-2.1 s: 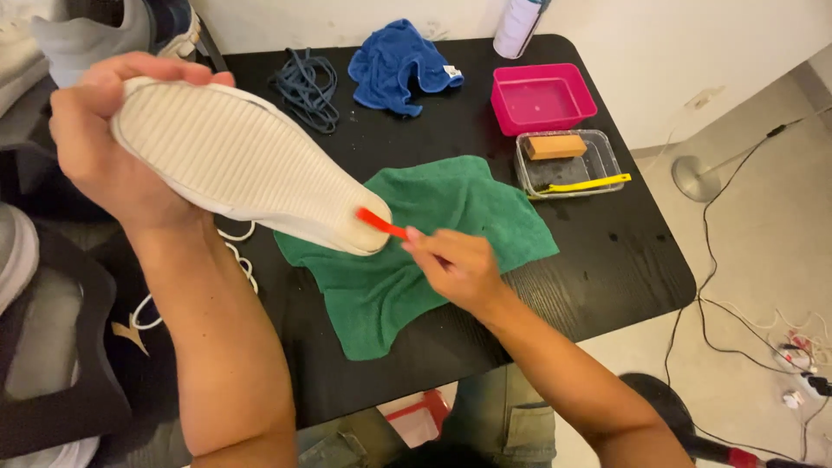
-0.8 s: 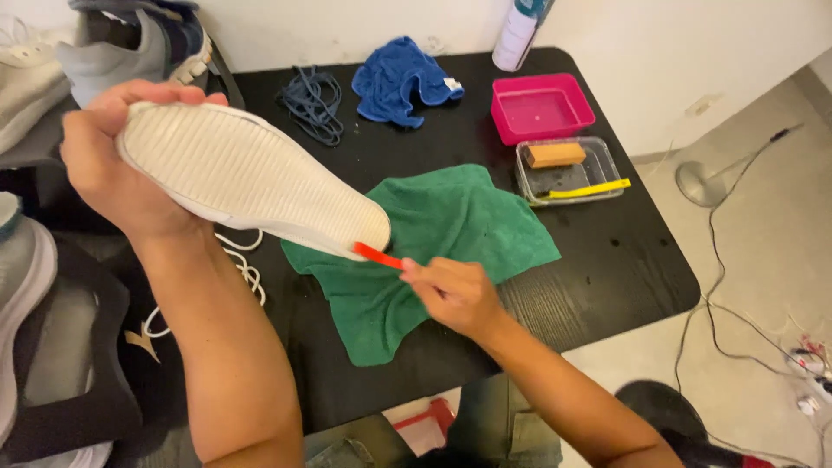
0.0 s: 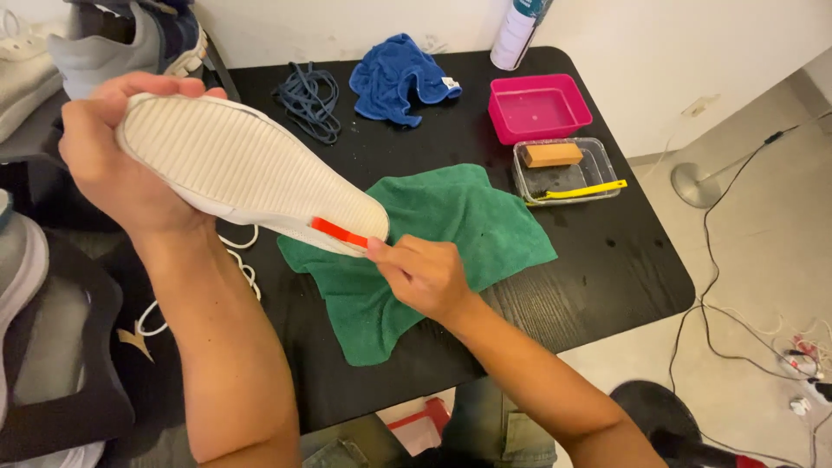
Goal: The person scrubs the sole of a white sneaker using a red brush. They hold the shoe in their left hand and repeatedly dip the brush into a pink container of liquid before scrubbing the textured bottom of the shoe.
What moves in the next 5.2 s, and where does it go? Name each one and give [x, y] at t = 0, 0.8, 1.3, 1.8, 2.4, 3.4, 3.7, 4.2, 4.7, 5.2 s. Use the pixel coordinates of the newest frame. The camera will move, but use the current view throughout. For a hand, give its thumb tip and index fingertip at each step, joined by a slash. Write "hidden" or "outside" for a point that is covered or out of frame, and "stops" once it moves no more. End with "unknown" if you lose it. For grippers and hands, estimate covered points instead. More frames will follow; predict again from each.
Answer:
white sneaker with ribbed sole: [247, 168] [251, 167] [244, 167] [238, 164] [264, 169] [304, 175] [304, 174] [302, 174] stops
red brush: [356, 241] [403, 239] [413, 234] [405, 225] [413, 198] [429, 223] [429, 240] [416, 220] [413, 252] [406, 224]
left hand: [120, 106]/[175, 97] [124, 107]/[177, 97] [109, 108]/[166, 93] [96, 112]/[151, 96] [144, 118]/[201, 102] [205, 137]/[259, 108] [202, 134]/[259, 107] [201, 136]/[254, 114] [187, 128]/[235, 110] [194, 128]/[244, 111]
right hand: [383, 246]/[369, 243] [414, 249]/[416, 255] [425, 243]/[426, 251] [416, 241]/[408, 234] [430, 220]/[417, 199] [455, 247]/[437, 224] [460, 271]/[440, 246] [432, 253]/[419, 226] [436, 290]/[418, 259] [418, 258]/[407, 238]

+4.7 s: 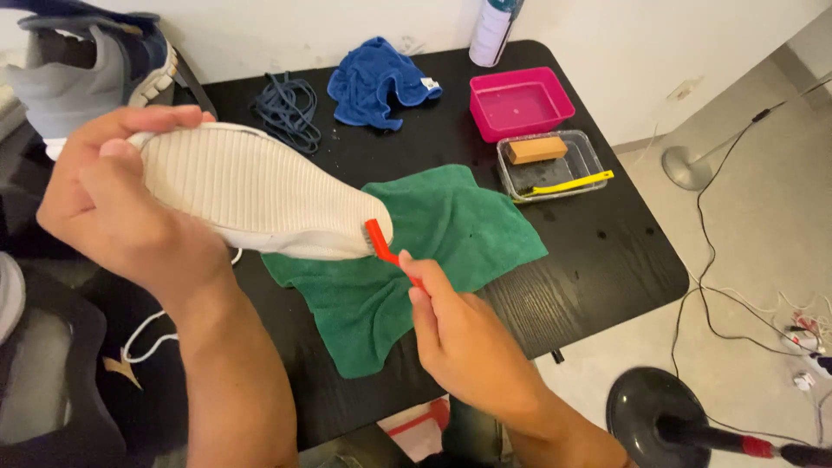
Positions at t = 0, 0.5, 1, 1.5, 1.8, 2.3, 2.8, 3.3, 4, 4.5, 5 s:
white sneaker with ribbed sole: [256, 192] [257, 192] [257, 194] [386, 191] [450, 192] [432, 158] [468, 179] [388, 146] [361, 142] [385, 156] [377, 162]
red brush: [393, 259] [383, 231] [381, 244] [443, 259] [453, 235] [431, 231] [442, 234] [397, 188] [389, 217] [401, 137] [391, 194]
left hand: [131, 152]/[184, 129] [137, 152]/[193, 129] [126, 144]/[190, 125] [375, 110]/[422, 114] [479, 83]/[511, 116] outside/[463, 60] [523, 41]/[531, 115] outside/[404, 43] outside/[366, 34] outside/[410, 45] [353, 16]/[393, 62]
right hand: [418, 297]/[399, 266] [397, 265]/[386, 244] [398, 277]/[381, 258] [453, 276]/[439, 290] [460, 245]/[468, 281] [441, 241]/[457, 277] [445, 240]/[464, 273] [407, 197]/[439, 236] [394, 224]/[430, 263] [406, 145]/[442, 208] [395, 202]/[435, 244]

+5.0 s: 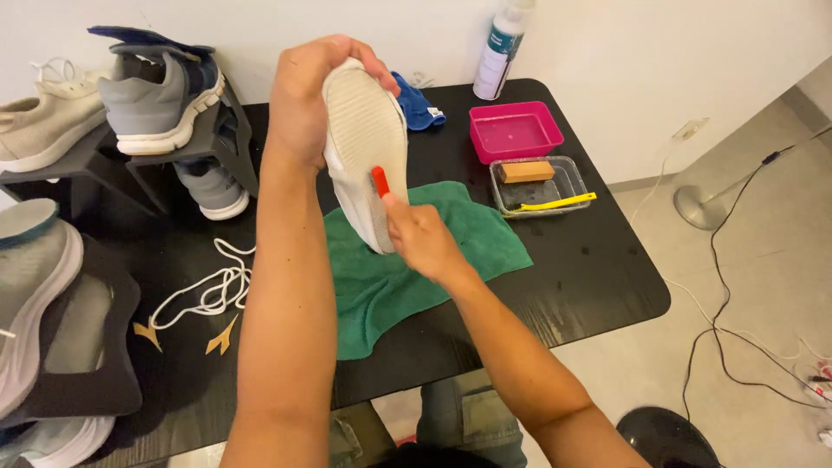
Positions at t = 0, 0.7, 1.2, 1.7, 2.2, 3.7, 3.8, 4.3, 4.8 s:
white sneaker with ribbed sole: [364, 152] [364, 154] [361, 153] [356, 152] [375, 171] [337, 159] [341, 160] [335, 159] [347, 156]
red brush: [383, 190] [380, 178] [378, 183] [394, 221] [403, 204] [393, 225] [386, 206] [395, 233] [387, 199]
left hand: [349, 48]/[378, 80] [350, 53]/[381, 84] [338, 53]/[372, 83] [330, 53]/[360, 81] [367, 70]/[397, 105] [301, 78]/[333, 89] [311, 71]/[351, 92] [293, 68]/[335, 90] [313, 63]/[351, 87]
right hand: [386, 196]/[418, 235] [386, 188]/[408, 229] [383, 186]/[416, 226] [393, 223]/[427, 257] [406, 205]/[431, 247] [397, 223]/[428, 257] [392, 205]/[420, 245] [400, 238]/[431, 268] [393, 204]/[419, 245]

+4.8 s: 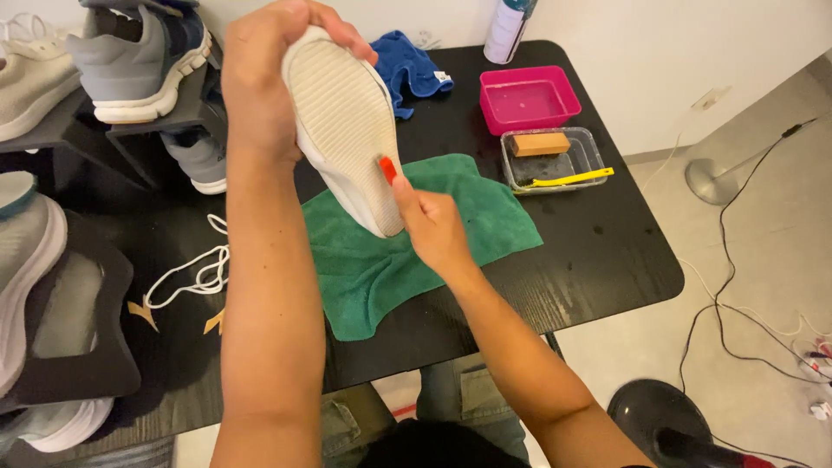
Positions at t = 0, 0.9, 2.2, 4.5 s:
white sneaker with ribbed sole: [347, 130] [362, 122] [355, 116] [338, 109]
red brush: [391, 177] [539, 169] [565, 161] [530, 94]
left hand: [306, 17]/[352, 47] [318, 23]/[356, 48] [301, 11]/[343, 46] [238, 5]/[285, 32]
right hand: [397, 182]/[425, 226] [548, 169]/[543, 172] [563, 174]/[577, 175] [542, 95]/[533, 95]

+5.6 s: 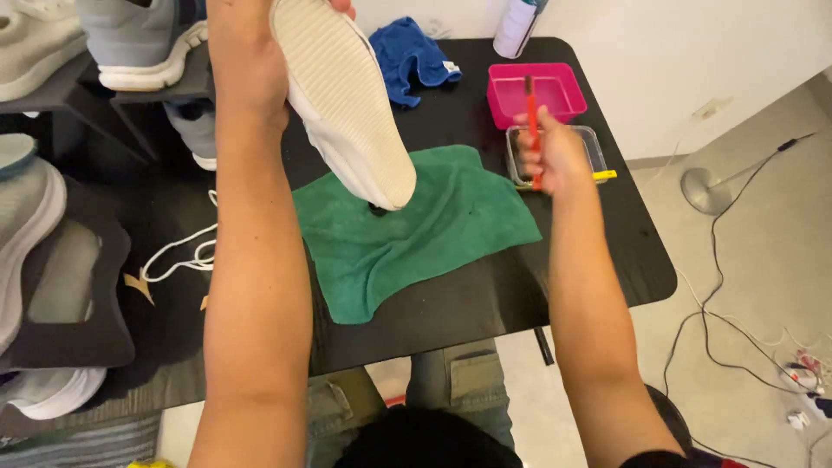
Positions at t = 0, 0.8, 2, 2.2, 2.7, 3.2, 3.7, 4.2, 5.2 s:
white sneaker with ribbed sole: [343, 101] [346, 104] [288, 110] [290, 113] [294, 121] [255, 108] [254, 91] [255, 101] [273, 116]
red brush: [533, 130] [381, 168] [375, 168] [381, 170] [379, 193] [366, 160] [355, 150] [353, 161] [355, 152]
left hand: outside/[324, 5] [309, 1]/[333, 13] [190, 10]/[242, 28] [187, 9]/[246, 35] [191, 25]/[255, 47] [130, 22]/[197, 34] [142, 10]/[196, 29] [154, 27]/[202, 31] [160, 31]/[214, 33]
right hand: [540, 113]/[519, 127] [387, 178]/[418, 213] [379, 183]/[426, 200] [382, 182]/[434, 196] [386, 194]/[442, 202] [373, 159]/[395, 172] [359, 154]/[405, 167] stops

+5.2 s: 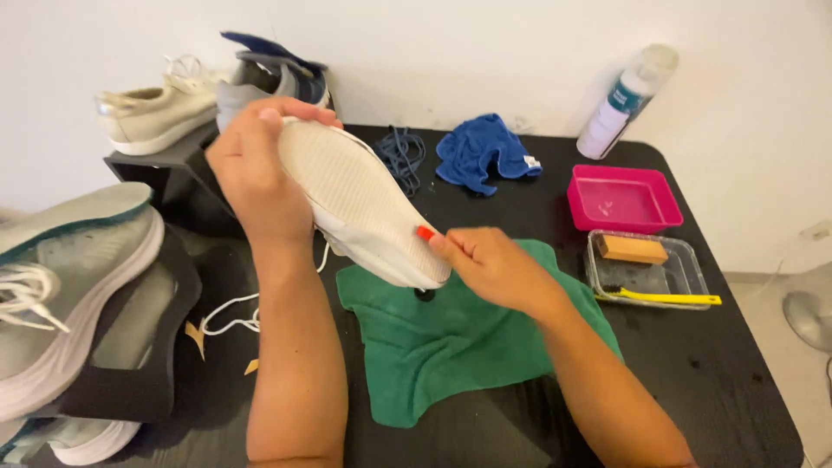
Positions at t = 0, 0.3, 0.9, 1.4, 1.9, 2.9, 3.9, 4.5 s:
white sneaker with ribbed sole: [360, 202] [351, 220] [342, 225] [341, 247] [338, 223] [345, 226] [352, 232] [364, 241]
red brush: [429, 235] [428, 245] [434, 245] [432, 251] [420, 234] [413, 242] [417, 238] [422, 247]
left hand: [276, 119]/[323, 122] [272, 131]/[299, 113] [271, 138]/[304, 144] [267, 148]/[304, 159] [241, 132]/[294, 148] [247, 147]/[302, 153] [255, 161]/[324, 157] [270, 170]/[339, 163]
right hand: [434, 240]/[477, 263] [435, 241]/[474, 280] [441, 255]/[458, 273] [437, 255]/[466, 284] [422, 246]/[465, 274] [419, 256]/[418, 270] [417, 250]/[460, 281] [429, 249]/[484, 270]

